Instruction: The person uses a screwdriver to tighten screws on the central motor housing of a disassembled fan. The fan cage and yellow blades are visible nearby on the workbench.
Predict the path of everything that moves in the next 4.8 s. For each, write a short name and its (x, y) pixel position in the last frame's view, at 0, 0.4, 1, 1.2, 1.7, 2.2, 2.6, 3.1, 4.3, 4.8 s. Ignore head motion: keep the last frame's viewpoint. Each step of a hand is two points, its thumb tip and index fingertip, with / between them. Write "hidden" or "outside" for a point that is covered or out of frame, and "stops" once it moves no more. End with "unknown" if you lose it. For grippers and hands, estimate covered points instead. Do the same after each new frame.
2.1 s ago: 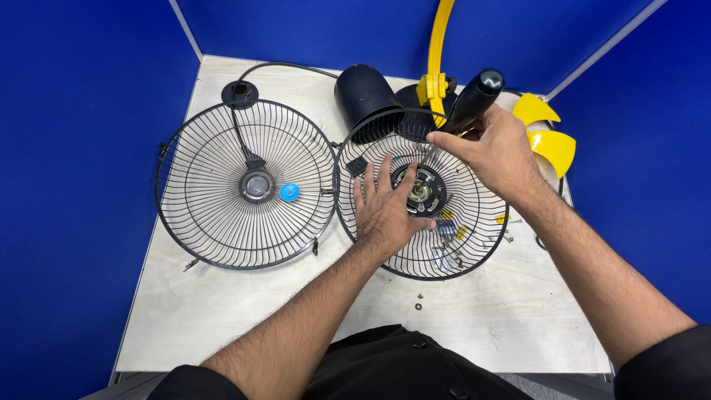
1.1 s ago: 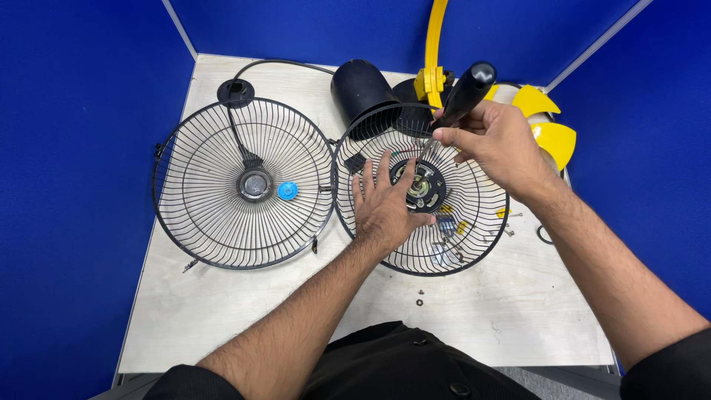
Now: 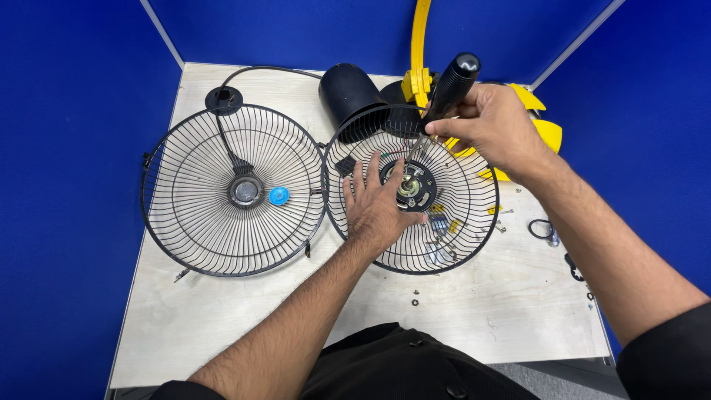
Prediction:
black-handled screwdriver: (442, 102) (449, 104) (453, 100) (451, 107) (458, 106) (457, 107) (458, 105) (452, 102) stops
left hand: (427, 225)/(399, 161) (427, 225)/(398, 161) (426, 225)/(398, 162) (426, 224)/(397, 161) (425, 223)/(377, 157) (415, 221)/(381, 156) stops
right hand: (431, 131)/(436, 115) (434, 130)/(442, 112) (427, 128)/(443, 118) (434, 133)/(435, 115) (439, 130)/(444, 114) (445, 130)/(444, 108) (438, 122)/(456, 108) (436, 124)/(460, 106) (434, 126)/(432, 107) (433, 129)/(434, 110)

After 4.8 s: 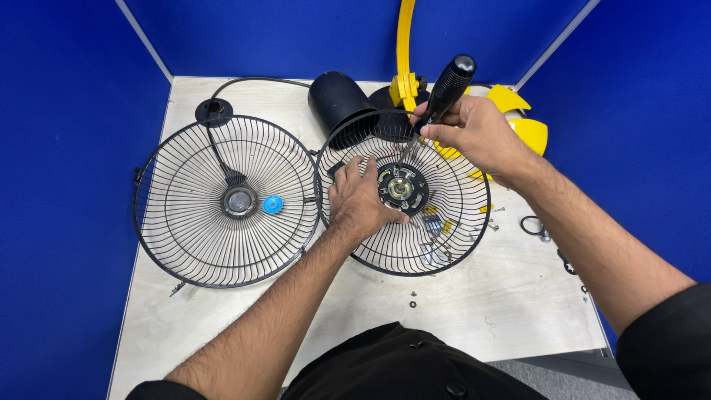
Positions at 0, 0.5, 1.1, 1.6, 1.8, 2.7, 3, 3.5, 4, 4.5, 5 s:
right hand: (420, 132)/(421, 114) (423, 132)/(421, 115) (423, 135)/(423, 120) (423, 131)/(426, 119) (417, 132)/(433, 119) (416, 134)/(434, 123) (417, 134)/(418, 120) (415, 140)/(414, 123) (419, 135)/(421, 121) (416, 134)/(415, 117) (418, 129)/(420, 116)

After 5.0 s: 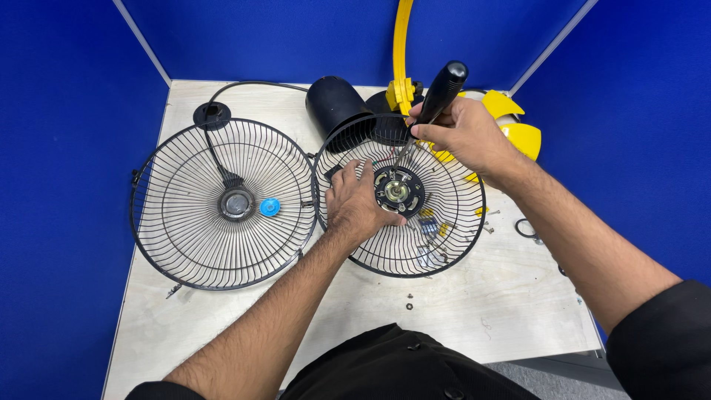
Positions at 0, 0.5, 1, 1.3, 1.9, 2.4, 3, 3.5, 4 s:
left hand: (404, 228)/(364, 164) (404, 228)/(367, 163) (321, 156)/(322, 153) (318, 162)/(323, 161) (319, 161)/(325, 157) (319, 160)/(324, 155) (319, 160)/(322, 150) (319, 161)/(319, 148) (320, 159)/(321, 144)
right hand: (414, 132)/(416, 119) (409, 134)/(419, 121) (412, 139)/(428, 126) (407, 133)/(424, 128) (410, 122)/(430, 102) (408, 140)/(409, 125) (411, 147)/(410, 132) (403, 141)/(404, 125) (400, 140)/(409, 128)

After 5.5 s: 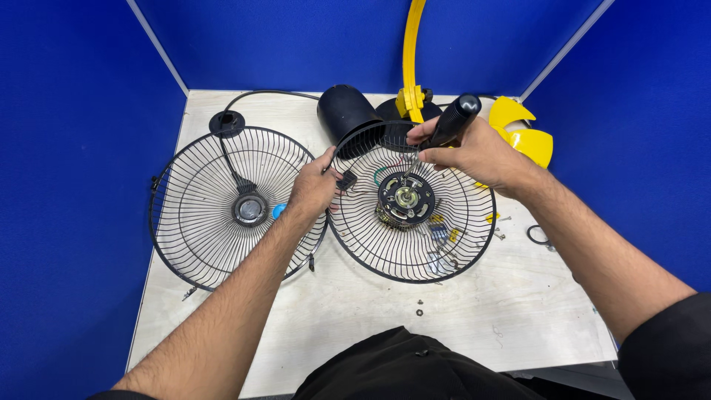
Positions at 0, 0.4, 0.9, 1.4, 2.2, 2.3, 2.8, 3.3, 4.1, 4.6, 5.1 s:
black-handled screwdriver: (443, 132) (443, 129) (442, 115) (441, 117) (446, 116) (445, 116) (437, 118) (450, 129) (432, 111) (455, 122) (447, 124)
left hand: (330, 174)/(331, 148) (330, 174)/(331, 148) (331, 173)/(332, 147) (331, 173)/(332, 147) (333, 168)/(334, 145) (334, 168)/(335, 145) (332, 167)/(335, 144) (347, 160)/(339, 133) (412, 203)/(406, 194) stops
right hand: (420, 158)/(414, 140) (429, 161)/(419, 144) (417, 146)/(440, 140) (429, 150)/(425, 134) (433, 146)/(427, 132) (432, 143)/(426, 128) (416, 148)/(437, 134) (435, 158)/(428, 142) (417, 144)/(430, 127) (431, 140)/(449, 137) (434, 152)/(433, 139)

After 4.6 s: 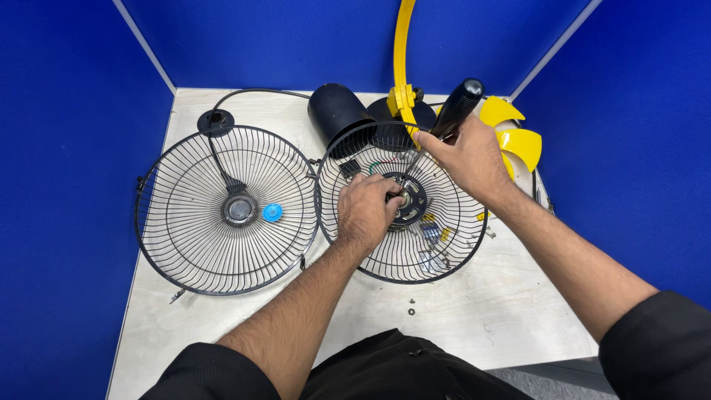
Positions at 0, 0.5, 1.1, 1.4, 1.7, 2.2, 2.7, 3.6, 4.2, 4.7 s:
left hand: (403, 203)/(396, 193) (404, 204)/(396, 195) (404, 203)/(395, 197) (405, 203)/(396, 197) (404, 204)/(396, 197) (405, 204)/(396, 196) (419, 198)/(399, 172) (411, 181)/(399, 174) stops
right hand: (421, 140)/(440, 138) (424, 152)/(423, 140) (417, 146)/(423, 138) (428, 158)/(422, 142) (424, 153)/(440, 146) (424, 144)/(445, 151) (419, 145)/(421, 143) (422, 149)/(444, 139) (448, 125)/(439, 94) (444, 109)/(472, 97)

